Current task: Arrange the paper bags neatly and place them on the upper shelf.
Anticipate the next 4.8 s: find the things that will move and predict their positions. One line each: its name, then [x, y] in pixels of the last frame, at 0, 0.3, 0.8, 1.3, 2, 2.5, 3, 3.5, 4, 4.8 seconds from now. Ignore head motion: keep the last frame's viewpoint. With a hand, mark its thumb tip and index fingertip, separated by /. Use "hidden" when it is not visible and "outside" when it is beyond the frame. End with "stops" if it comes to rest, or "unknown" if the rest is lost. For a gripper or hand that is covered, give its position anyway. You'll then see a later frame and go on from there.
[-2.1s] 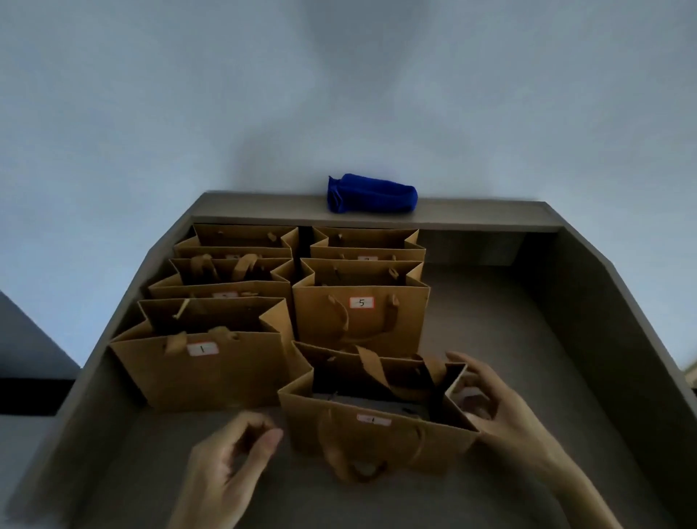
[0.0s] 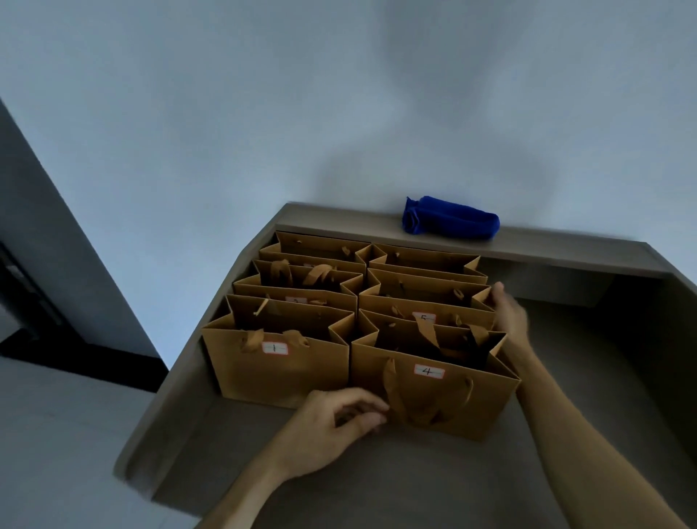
brown paper bag labeled 1: [279, 356] [279, 356] [276, 366] [272, 367] [276, 372] [279, 363] stops
left hand: [376, 416]/[389, 406] [275, 332]/[286, 321] [272, 280]/[281, 269] [269, 289]/[279, 268] [272, 277]/[274, 256] [280, 274]/[286, 256] [281, 276]/[284, 257] [282, 276]/[286, 262] [311, 267]/[316, 251] [410, 312]/[417, 312]
right hand: [495, 286]/[477, 290] [500, 238]/[496, 232] [284, 326]/[292, 318] [287, 301]/[292, 289] [295, 312]/[297, 305] [317, 285]/[316, 273] [329, 250]/[332, 252] [331, 246]/[336, 248] [424, 285]/[416, 282] [452, 338]/[446, 336]

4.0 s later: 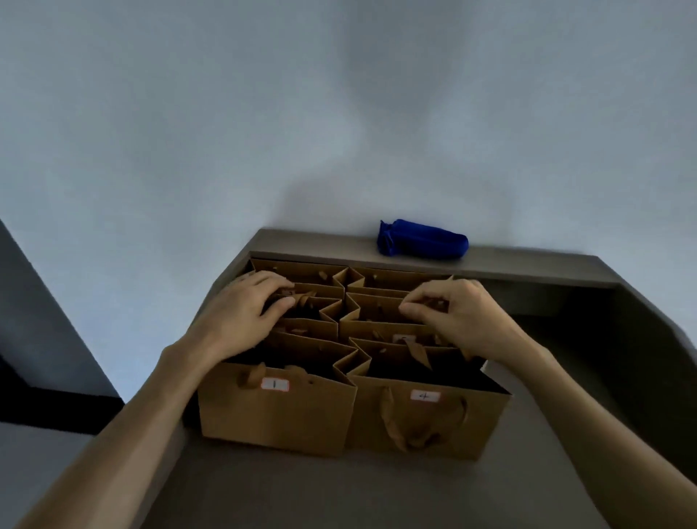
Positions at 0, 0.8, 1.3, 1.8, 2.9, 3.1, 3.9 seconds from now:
brown paper bag labeled 5: [401, 327] [401, 327] [410, 337] [404, 332] [415, 337] [417, 337] [405, 324]
left hand: [292, 297]/[295, 279] [392, 337]/[399, 336] [385, 344]/[379, 360] [384, 341]/[379, 355] [384, 327]/[381, 306] [384, 328]/[381, 306] [386, 319]/[380, 286]
right hand: [405, 310]/[397, 308] [435, 361]/[429, 358] [436, 323]/[432, 323] [424, 310]/[428, 312] [421, 285]/[421, 284] [420, 284]/[421, 283] [425, 325]/[427, 293]

